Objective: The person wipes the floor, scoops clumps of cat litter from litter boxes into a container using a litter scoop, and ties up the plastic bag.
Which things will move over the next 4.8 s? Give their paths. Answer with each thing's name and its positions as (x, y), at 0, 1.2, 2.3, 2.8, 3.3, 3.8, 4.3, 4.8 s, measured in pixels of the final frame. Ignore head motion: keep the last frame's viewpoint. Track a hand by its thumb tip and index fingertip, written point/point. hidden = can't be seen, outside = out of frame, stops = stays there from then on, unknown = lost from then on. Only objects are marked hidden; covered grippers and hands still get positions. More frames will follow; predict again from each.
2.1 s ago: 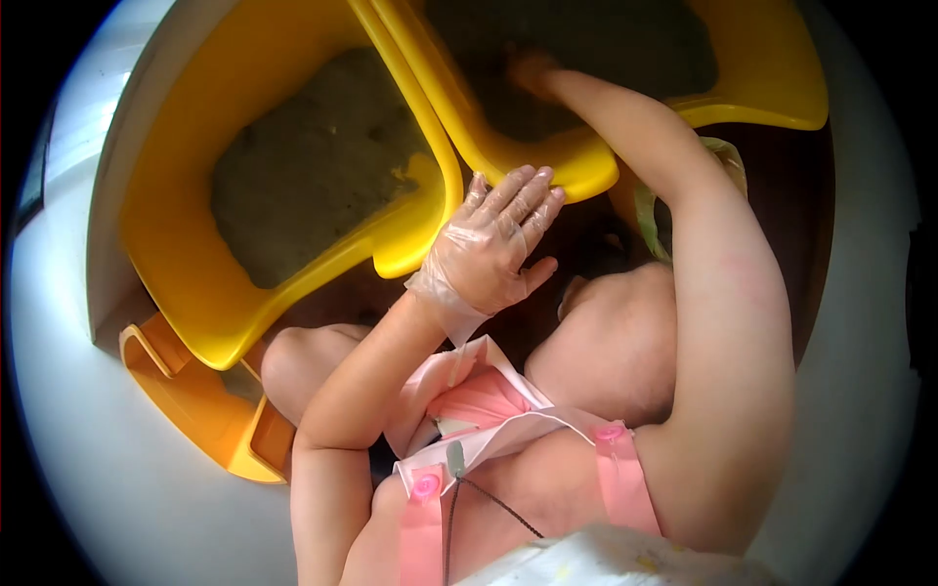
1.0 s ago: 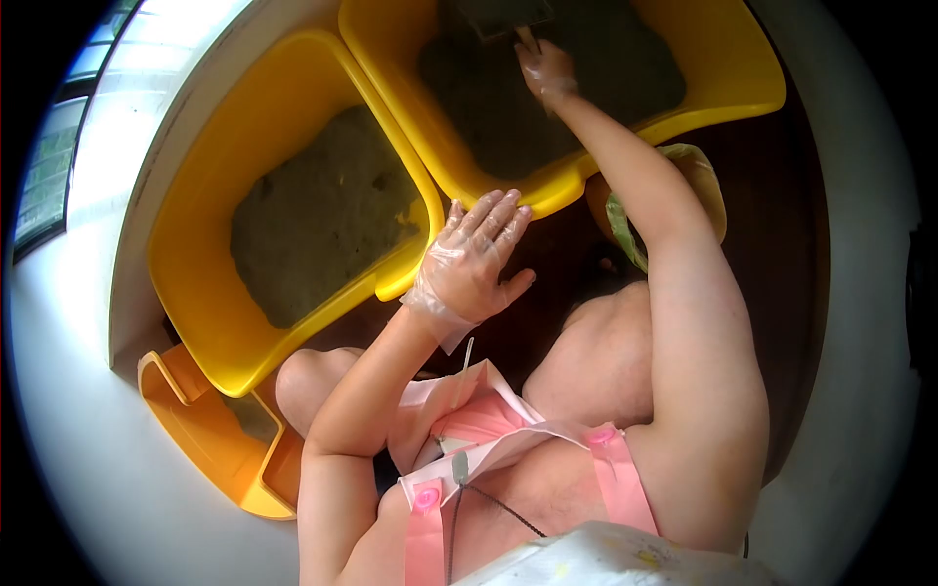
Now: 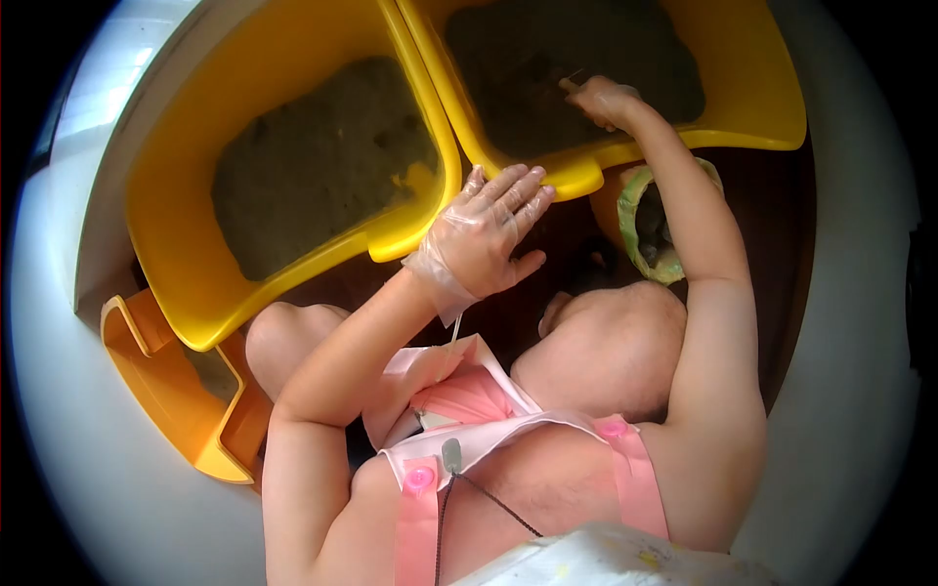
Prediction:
metal litter scoop with wooden handle: (545, 70) (563, 11) (722, 126) (723, 217) (725, 206) (715, 205) (731, 222) (732, 226)
small orange bin lined with a yellow-green bag: (657, 223) (657, 223) (657, 223) (657, 223) (674, 208) (667, 205) (656, 211) (678, 204)
left hand: (534, 255)/(550, 191) (536, 256)/(553, 190) (541, 253)/(557, 191) (571, 285)/(565, 269) (645, 226)/(632, 231) (636, 226)/(614, 234) (617, 235)/(601, 240) (629, 185)/(604, 176)
right hand: (567, 103)/(562, 95) (558, 39)/(565, 48) (745, 200)/(739, 215) (738, 286)/(737, 280) (736, 262)/(742, 262) (735, 263)/(741, 258) (746, 279)/(751, 264) (746, 281)/(751, 269)

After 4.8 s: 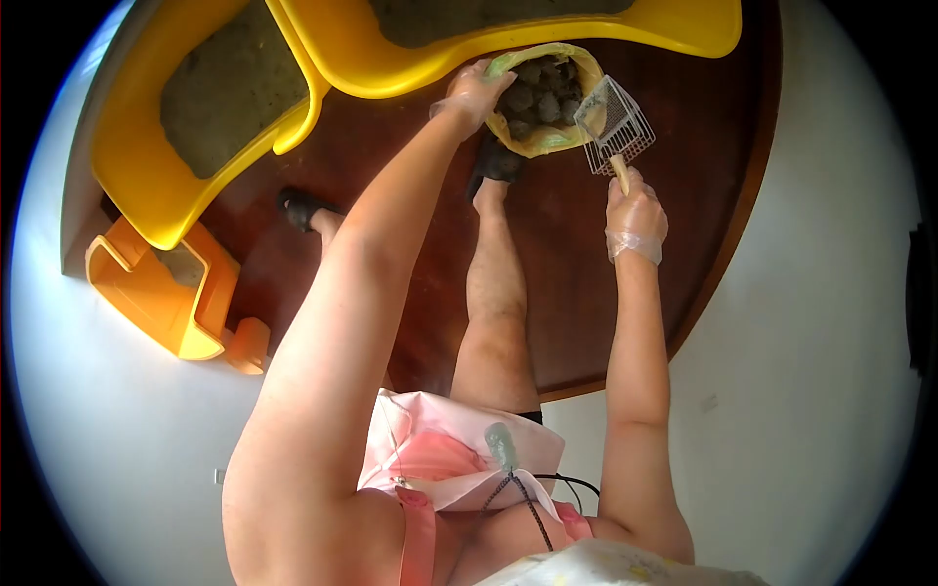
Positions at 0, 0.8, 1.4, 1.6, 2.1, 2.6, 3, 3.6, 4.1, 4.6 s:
metal litter scoop with wooden handle: (613, 126) (591, 118) (403, 132) (332, 154) (312, 179) (240, 177) (239, 51) outside outside outside
small orange bin lined with a yellow-green bag: (544, 98) (484, 120) (360, 199) (332, 197) stops
left hand: (505, 76)/(489, 65) (442, 120)/(440, 117) (335, 180)/(357, 182) (313, 181)/(324, 178) (250, 328)/(259, 320) (154, 254)/(143, 244) (131, 157)/(115, 160) (107, 130)/(126, 108) (242, 289)/(228, 280) (275, 258)/(284, 244)
right hand: (617, 181)/(630, 171) (602, 189)/(619, 171) (483, 266)/(498, 219) (416, 300)/(432, 245) (401, 348)/(452, 279) (253, 225)/(287, 226) (246, 59)/(265, 56) (262, 15)/(284, 9) (252, 15)/(273, 6) (241, 14)/outside

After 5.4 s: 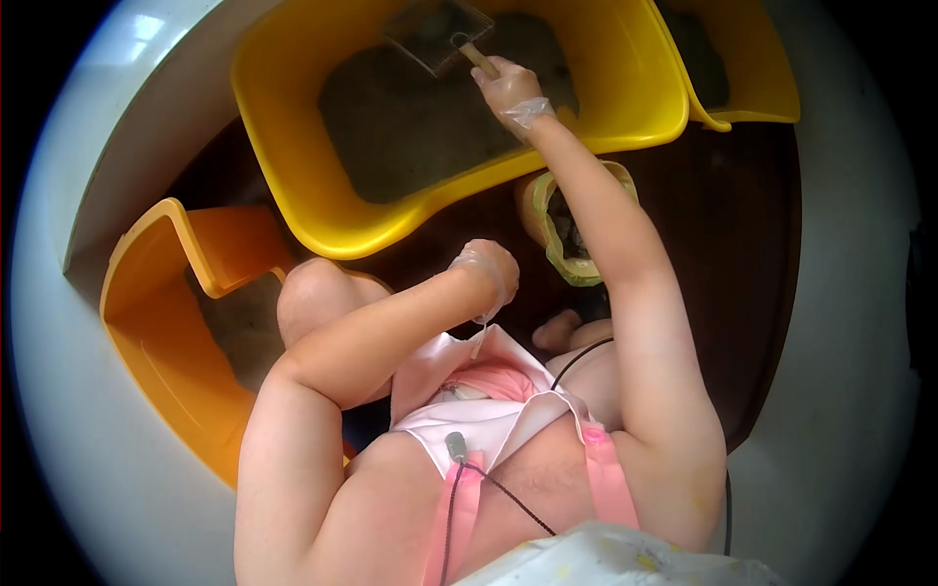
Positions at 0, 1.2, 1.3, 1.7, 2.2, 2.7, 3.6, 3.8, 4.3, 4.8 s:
metal litter scoop with wooden handle: (440, 32) (642, 212) (647, 213) (667, 235) (548, 145) (496, 125) (484, 59) (475, 43) (439, 37) (415, 64)
small orange bin lined with a yellow-green bag: (564, 227) (564, 227) (564, 227) (580, 217) (597, 195) stops
left hand: (466, 306)/(481, 299) (532, 268)/(518, 243) (525, 263)/(516, 227) (560, 256)/(556, 223) (540, 254)/(544, 232) (328, 201)/(317, 195) (242, 146)/(218, 152) (241, 144)/(220, 149) (332, 151)/(314, 130) (442, 294)/(423, 288)
right hand: (474, 70)/(483, 63) (672, 256)/(666, 239) (672, 257)/(669, 239) (700, 270)/(702, 261) (588, 182)/(596, 182) (524, 127)/(528, 129) (486, 74)/(495, 73) (477, 78)/(486, 80) (450, 72)/(462, 79) (432, 96)/(443, 99)

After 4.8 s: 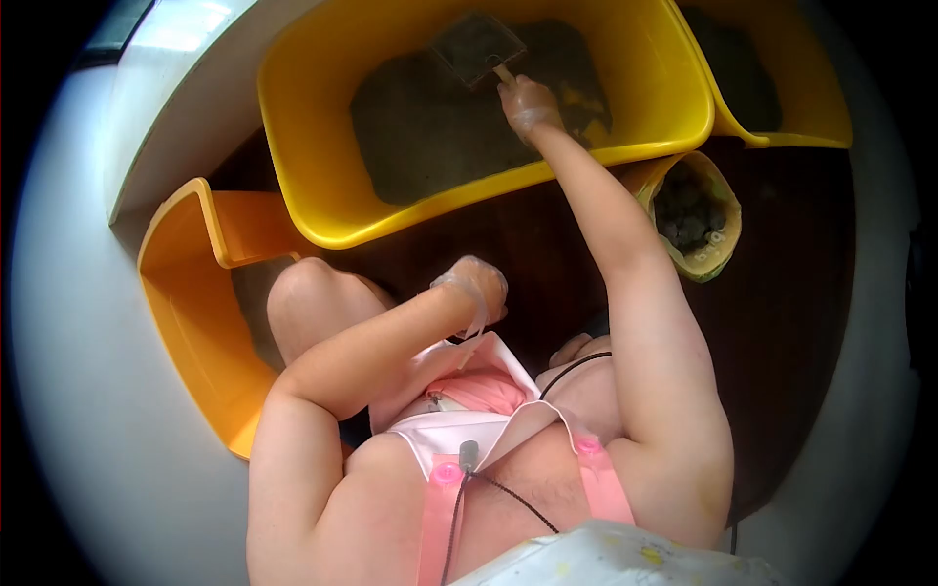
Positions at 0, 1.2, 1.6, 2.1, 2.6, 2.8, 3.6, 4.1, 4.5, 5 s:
metal litter scoop with wooden handle: (479, 48) (732, 216) (735, 211) (689, 95) (567, 105) (562, 107) (444, 159) (392, 153) (393, 147) (385, 131)
left hand: (497, 314)/(476, 305) (500, 321)/(485, 305) (502, 319)/(484, 305) (489, 312)/(484, 307) (315, 104)/(326, 107) (264, 114)/(268, 121) (257, 113)/(293, 115) (254, 112)/(278, 122) stops
right hand: (499, 84)/(512, 90) (759, 254)/(767, 272) (759, 245)/(758, 249) (711, 84)/(747, 80) (581, 96)/(600, 85) (577, 102)/(594, 91) (463, 158)/(460, 159) (430, 150)/(434, 144) (436, 147)/(440, 135) (436, 145)/(444, 140)

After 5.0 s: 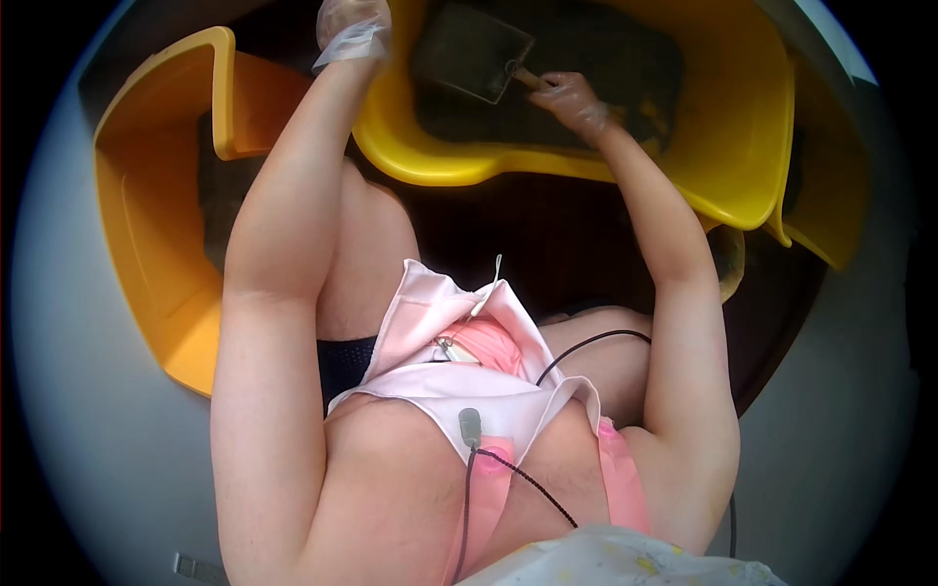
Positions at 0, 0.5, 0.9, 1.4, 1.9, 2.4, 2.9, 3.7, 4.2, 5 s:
metal litter scoop with wooden handle: (478, 54) (500, 64) (568, 81) (583, 39) (612, 23) (634, 39) (570, 89) (556, 16) (618, 5) (590, 20)
right hand: (530, 97)/(535, 94) (544, 113)/(553, 110) (589, 101)/(592, 120) (588, 54)/(584, 76) (594, 55)/(596, 68) (616, 70)/(611, 81) (573, 121)/(569, 117) (547, 49)/(549, 42) (593, 36)/(591, 47) (576, 59)/(574, 69)

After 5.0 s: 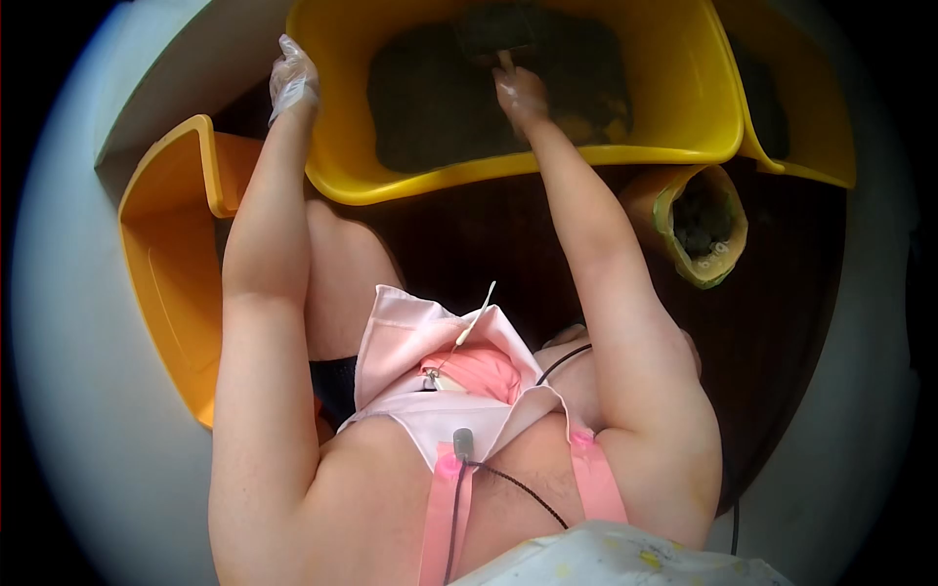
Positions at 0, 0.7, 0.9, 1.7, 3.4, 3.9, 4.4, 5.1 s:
metal litter scoop with wooden handle: (497, 31) (489, 23) (478, 31) (751, 232) hidden hidden (434, 79) (458, 137)
left hand: (285, 37)/(292, 60) (279, 40)/(294, 71) (270, 45)/(293, 78) (271, 55)/(296, 68) unknown
right hand: (498, 70)/(504, 81) (488, 66)/(498, 76) (488, 69)/(498, 80) (773, 269)/(775, 292) unknown

